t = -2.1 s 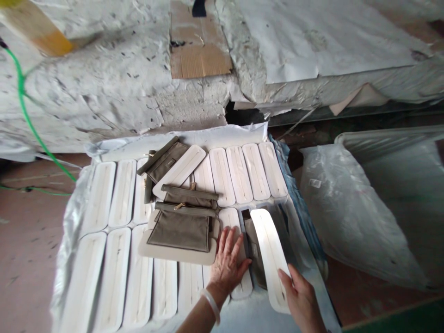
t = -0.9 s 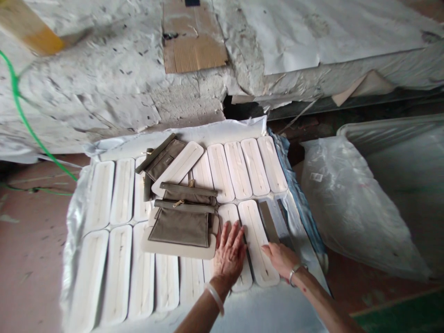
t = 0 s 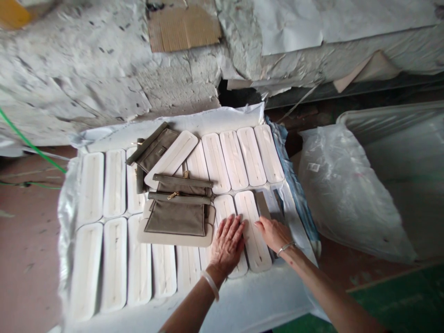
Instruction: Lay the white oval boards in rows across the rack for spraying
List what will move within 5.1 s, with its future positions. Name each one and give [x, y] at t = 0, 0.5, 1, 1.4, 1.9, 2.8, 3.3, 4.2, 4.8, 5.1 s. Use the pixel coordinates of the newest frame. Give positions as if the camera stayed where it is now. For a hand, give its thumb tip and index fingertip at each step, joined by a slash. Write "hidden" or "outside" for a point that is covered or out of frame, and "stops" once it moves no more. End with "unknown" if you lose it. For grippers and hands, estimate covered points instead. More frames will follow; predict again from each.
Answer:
white oval board with olive pouch: [252, 230] [257, 230] [256, 233] [256, 235] [250, 233] [257, 239] stops
white oval board with olive pouch: [176, 220] [176, 220] [176, 220] [176, 220] [176, 220] [176, 220] [176, 220] [176, 220] [170, 214] [237, 213]
left hand: [240, 238]/[245, 222] [234, 236]/[238, 219] [237, 237]/[240, 225] [241, 234]/[242, 226] [238, 236]/[241, 221] [251, 249]/[245, 223] [244, 238]/[242, 222] [249, 245]/[245, 222] [249, 246]/[245, 224] [250, 247]/[245, 233]

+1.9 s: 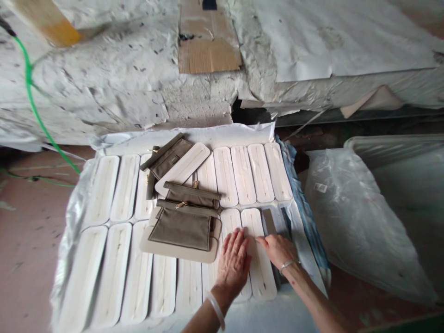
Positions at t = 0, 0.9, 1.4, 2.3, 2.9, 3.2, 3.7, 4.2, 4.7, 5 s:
white oval board with olive pouch: [258, 253] [266, 260] stops
white oval board with olive pouch: [181, 231] [181, 231] [181, 231] [181, 231] [177, 224] [248, 230] [320, 273] [301, 254] [287, 250] [283, 249]
left hand: [244, 254]/[248, 239] [257, 271]/[252, 241] [249, 258]/[249, 240] [254, 266]/[252, 240] [254, 266]/[251, 242] [256, 268]/[250, 251] [258, 269]/[254, 242] [261, 263]/[257, 240] [263, 260]/[261, 241] [268, 250]/[267, 230]
right hand: [260, 238]/[266, 250] [257, 226]/[256, 216] [180, 225]/[177, 203] [174, 256]/[171, 240] [186, 248]/[177, 242] [274, 247]/[266, 228] [347, 280]/[335, 262] [323, 260]/[312, 245] [303, 253]/[295, 244] [296, 251]/[289, 242]

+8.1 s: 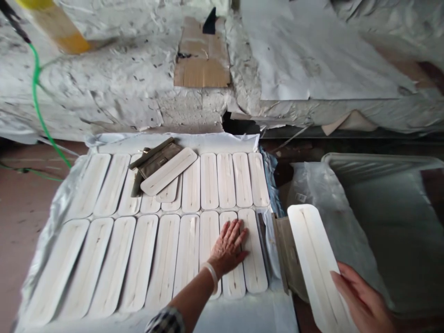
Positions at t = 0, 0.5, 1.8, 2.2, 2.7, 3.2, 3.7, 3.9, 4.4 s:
white oval board with olive pouch: [314, 268] [301, 262] [283, 244] [291, 246] [277, 252] [274, 250] [271, 248] stops
left hand: [248, 253]/[247, 231] [250, 246]/[254, 233] [272, 269]/[263, 237] [272, 268]/[270, 243] [266, 254]/[271, 244] [262, 250]/[267, 235] [265, 254]/[266, 236] [266, 256]/[267, 236] [267, 257]/[267, 236]
right hand: [332, 271]/[328, 262] [312, 257]/[305, 251] [297, 246]/[291, 238] [304, 253]/[301, 246] [287, 252]/[282, 249] [281, 248]/[280, 253] [275, 240]/[277, 248] [275, 240]/[279, 249] [278, 247]/[284, 256]

